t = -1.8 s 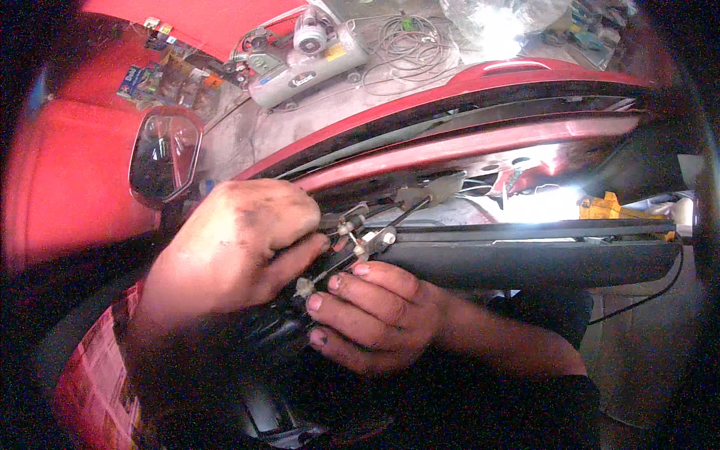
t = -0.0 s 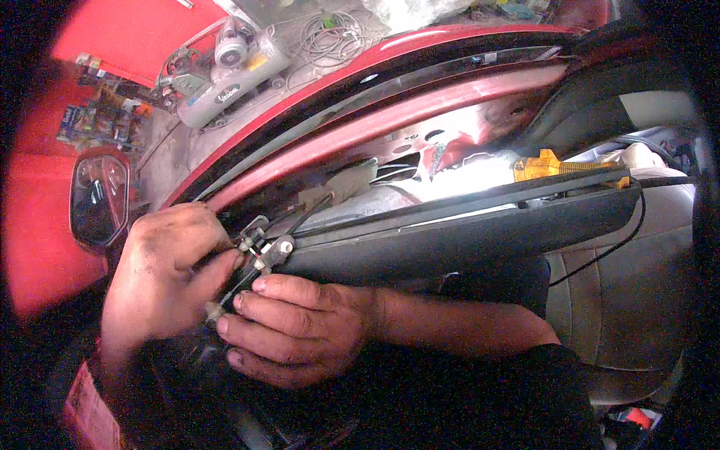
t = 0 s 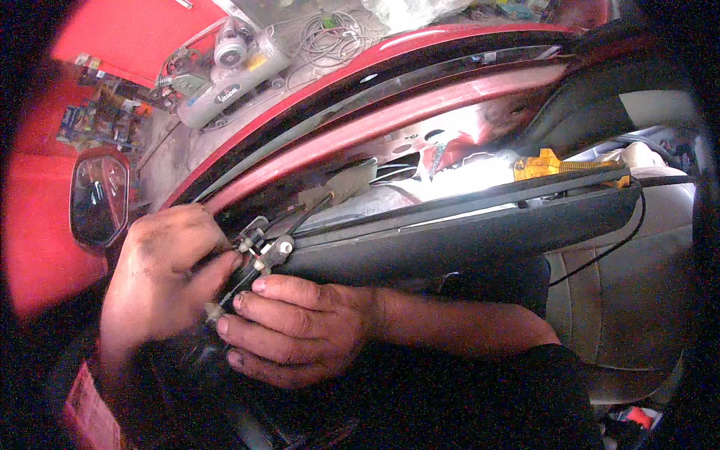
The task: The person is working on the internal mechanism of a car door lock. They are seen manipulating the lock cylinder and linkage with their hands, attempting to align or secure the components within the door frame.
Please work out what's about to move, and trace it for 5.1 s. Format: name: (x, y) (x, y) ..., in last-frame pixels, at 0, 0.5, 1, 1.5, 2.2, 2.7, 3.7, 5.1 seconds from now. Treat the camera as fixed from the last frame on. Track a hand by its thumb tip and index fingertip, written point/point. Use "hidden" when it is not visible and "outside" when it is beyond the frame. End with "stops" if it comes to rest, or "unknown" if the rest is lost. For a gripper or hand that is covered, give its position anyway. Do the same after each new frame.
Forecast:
black door trim panel with lock mechanism: (377, 250) (357, 258) (354, 258) (354, 258) (355, 257) (354, 260) (354, 261) (349, 266)
thin metal lock cable: (235, 247) (225, 259) (228, 257) (219, 260) (222, 260) (227, 255) (197, 273) (213, 261)
left hand: (224, 270)/(210, 264) (216, 279)/(194, 273) (222, 276)/(196, 270) (207, 277)/(184, 274) (207, 279)/(194, 271) (217, 269)/(199, 263) (178, 291)/(164, 282) (195, 273)/(183, 258)
right hand: (264, 359)/(240, 354) (260, 356)/(239, 361) (257, 356)/(237, 361) (254, 358)/(235, 362) (259, 351)/(236, 356) (259, 350)/(235, 354) stops

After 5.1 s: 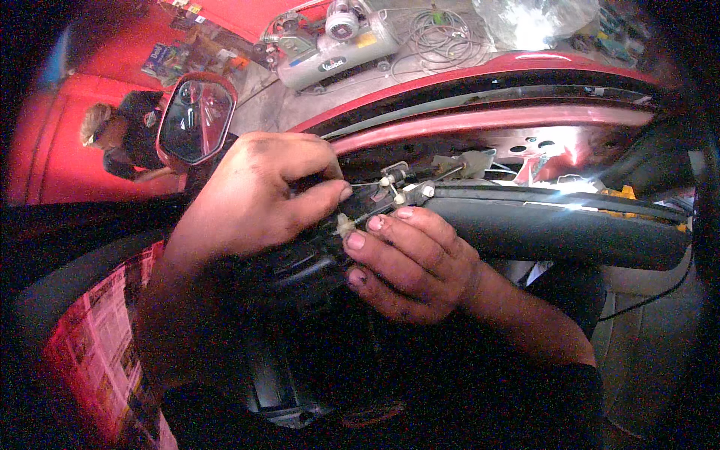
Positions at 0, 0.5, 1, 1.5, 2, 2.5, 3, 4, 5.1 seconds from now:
black door trim panel with lock mechanism: (484, 225) (486, 224) (483, 226) (521, 228) (516, 230) (522, 233) (531, 229) (527, 232) (437, 257)
thin metal lock cable: (358, 186) (368, 185) (359, 188) (355, 188) (351, 189) (346, 186) (350, 185) (328, 188) (321, 204)
left hand: (335, 191)/(325, 174) (350, 247)/(349, 211) (333, 238)/(321, 223) (342, 235)/(334, 213) (329, 240)/(310, 222) (327, 242)/(307, 216) (332, 233)/(315, 219) (310, 252)/(288, 237) (312, 248)/(288, 236)
right hand: (368, 280)/(356, 277) (373, 277)/(372, 279) (369, 280)/(366, 276) (370, 250)/(373, 202) (384, 262)/(386, 206) (384, 220)/(396, 209) (387, 225)/(394, 216) (379, 234)/(380, 217) (487, 138)/(454, 118)

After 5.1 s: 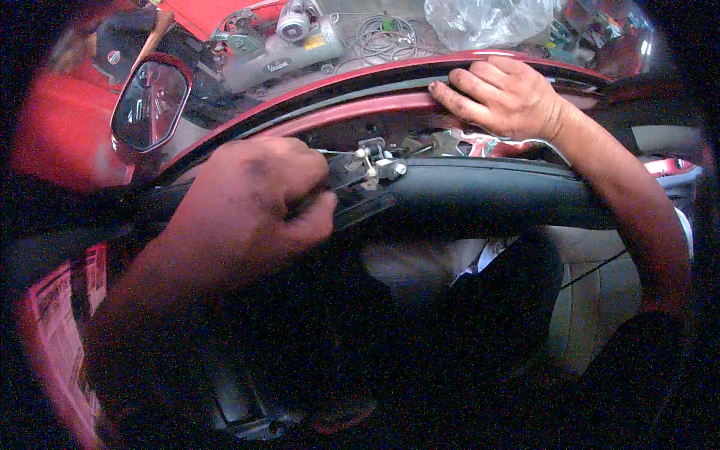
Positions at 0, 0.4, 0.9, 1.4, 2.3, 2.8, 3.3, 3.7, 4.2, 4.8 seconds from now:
black door trim panel with lock mechanism: (456, 193) (469, 198) (436, 210) (481, 260) (451, 322) (498, 321) (507, 315) (506, 312) (483, 315) (480, 318)
thin metal lock cable: (332, 152) (348, 152) hidden hidden (301, 315) (331, 299) (342, 309) (360, 300) (307, 328) (297, 338)
left hand: (320, 202)/(292, 191) (331, 185)/(303, 172) (391, 158)/(361, 150) (476, 234)/(452, 216) (300, 348)/(289, 338) (312, 309)/(303, 298) (326, 318)/(307, 305) (332, 310)/(325, 295) (287, 346)/(275, 337) (285, 351)/(266, 341)
right hand: (463, 109)/(440, 88) (468, 108)/(448, 87) (462, 89)/(473, 76) (523, 177)/(517, 141) (336, 325)/(323, 288) (383, 316)/(367, 255) (391, 324)/(376, 258) (388, 310)/(376, 262) (358, 339)/(352, 289) (356, 348)/(353, 292)

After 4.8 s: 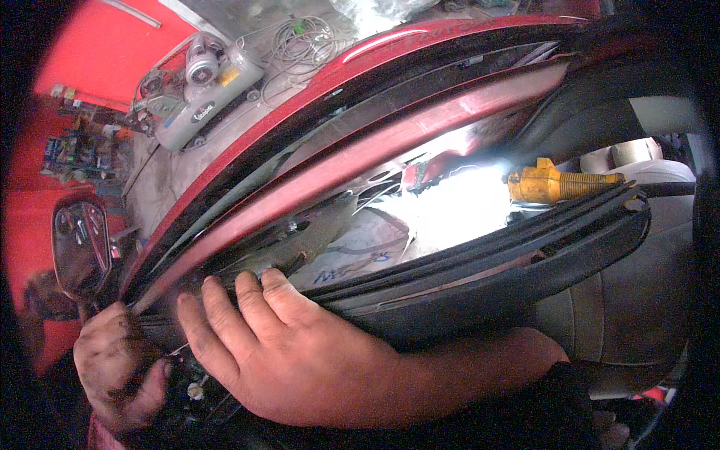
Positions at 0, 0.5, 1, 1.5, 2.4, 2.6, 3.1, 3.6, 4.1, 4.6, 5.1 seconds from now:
black door trim panel with lock mechanism: (405, 301) (406, 298) (398, 293) (429, 287) (429, 290) (431, 290) (429, 285) (431, 288) (407, 316) (376, 329) (365, 344)
thin metal lock cable: (178, 350) (180, 343) (195, 341) (207, 310) (179, 303) (181, 309) (196, 336) (212, 315) (202, 311) (209, 326) (203, 348)
left hand: (167, 364)/(145, 354) (166, 361)/(146, 353) (197, 346)/(177, 333) (193, 325)/(185, 313) (159, 336)/(153, 308) (169, 332)/(163, 307) (189, 365)/(179, 341) (202, 336)/(193, 317) (190, 330)/(185, 315) (196, 342)/(187, 320) (191, 364)/(189, 342)
right hand: (225, 359)/(202, 292) (229, 355)/(204, 289) (246, 340)/(217, 282) (270, 308)/(256, 265) (289, 332)/(254, 276) (290, 333)/(253, 275) (289, 335)/(253, 276) (285, 334)/(242, 271) (255, 363)/(223, 288) (248, 367)/(208, 317) (241, 383)/(206, 334)

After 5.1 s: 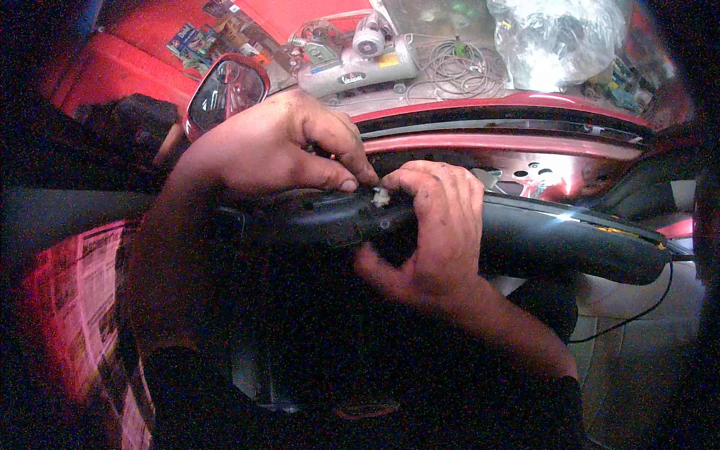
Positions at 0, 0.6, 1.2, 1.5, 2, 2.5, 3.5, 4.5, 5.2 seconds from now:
thin metal lock cable: (374, 187) (375, 189) (379, 181) (397, 172) (374, 172) (383, 166) (395, 170) (388, 179) (395, 165)
left hand: (352, 192)/(362, 178) (361, 193)/(367, 178) (360, 195)/(371, 180) (373, 174)/(365, 161) (353, 176)/(349, 163) (363, 167)/(365, 157) (375, 168)/(369, 160) (374, 184)/(375, 176) (385, 166)/(381, 164)
right hand: (363, 243)/(390, 176) (366, 245)/(393, 189) (366, 247)/(397, 170) (365, 246)/(407, 165) (365, 251)/(407, 165) (369, 247)/(411, 165) (373, 239)/(433, 156) (374, 243)/(399, 182) (383, 232)/(387, 178)

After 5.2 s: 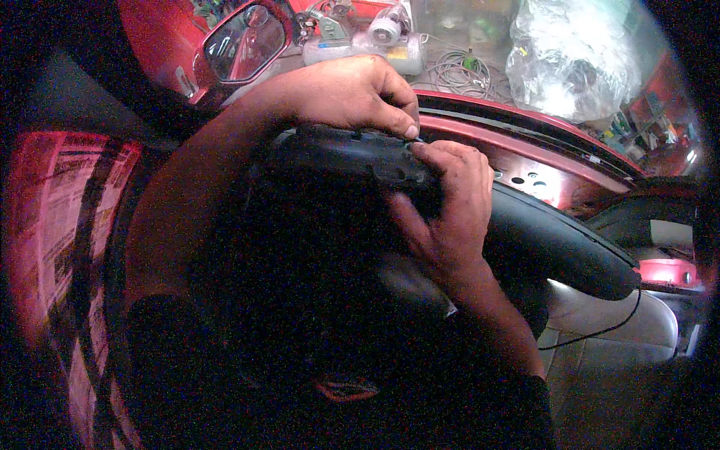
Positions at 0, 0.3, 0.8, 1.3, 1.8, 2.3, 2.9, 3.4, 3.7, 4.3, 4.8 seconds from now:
thin metal lock cable: (417, 139) (420, 134) (418, 132) (414, 131) (416, 140) (394, 125) (405, 122) (416, 142) (416, 145) (410, 140) (414, 149)
left hand: (410, 137)/(402, 136) (413, 135)/(401, 133) (411, 126)/(400, 127) (408, 130)/(400, 130) (401, 134)/(388, 125) (386, 113)/(367, 123) (390, 117)/(393, 111) (401, 138)/(403, 130) (401, 145)/(399, 137) (393, 129)/(385, 120) (397, 148)/(393, 139)
right hand: (392, 201)/(414, 146) (403, 196)/(420, 139) (400, 185)/(428, 136) (391, 190)/(419, 140) (386, 194)/(456, 131) (377, 203)/(439, 138) (389, 197)/(442, 141) (383, 213)/(409, 191) (387, 216)/(400, 210) (387, 217)/(395, 210) (386, 217)/(394, 212)

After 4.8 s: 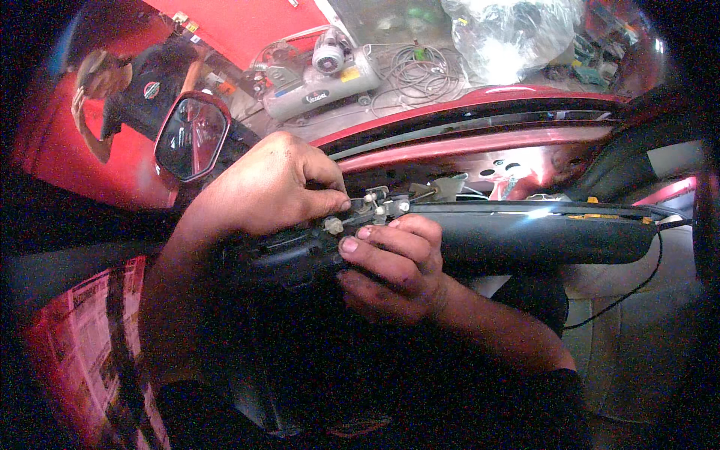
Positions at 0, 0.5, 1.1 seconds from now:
thin metal lock cable: (354, 199) (336, 195) (359, 197)
left hand: (337, 207)/(332, 198) (315, 199)/(313, 182) (338, 232)/(339, 215)

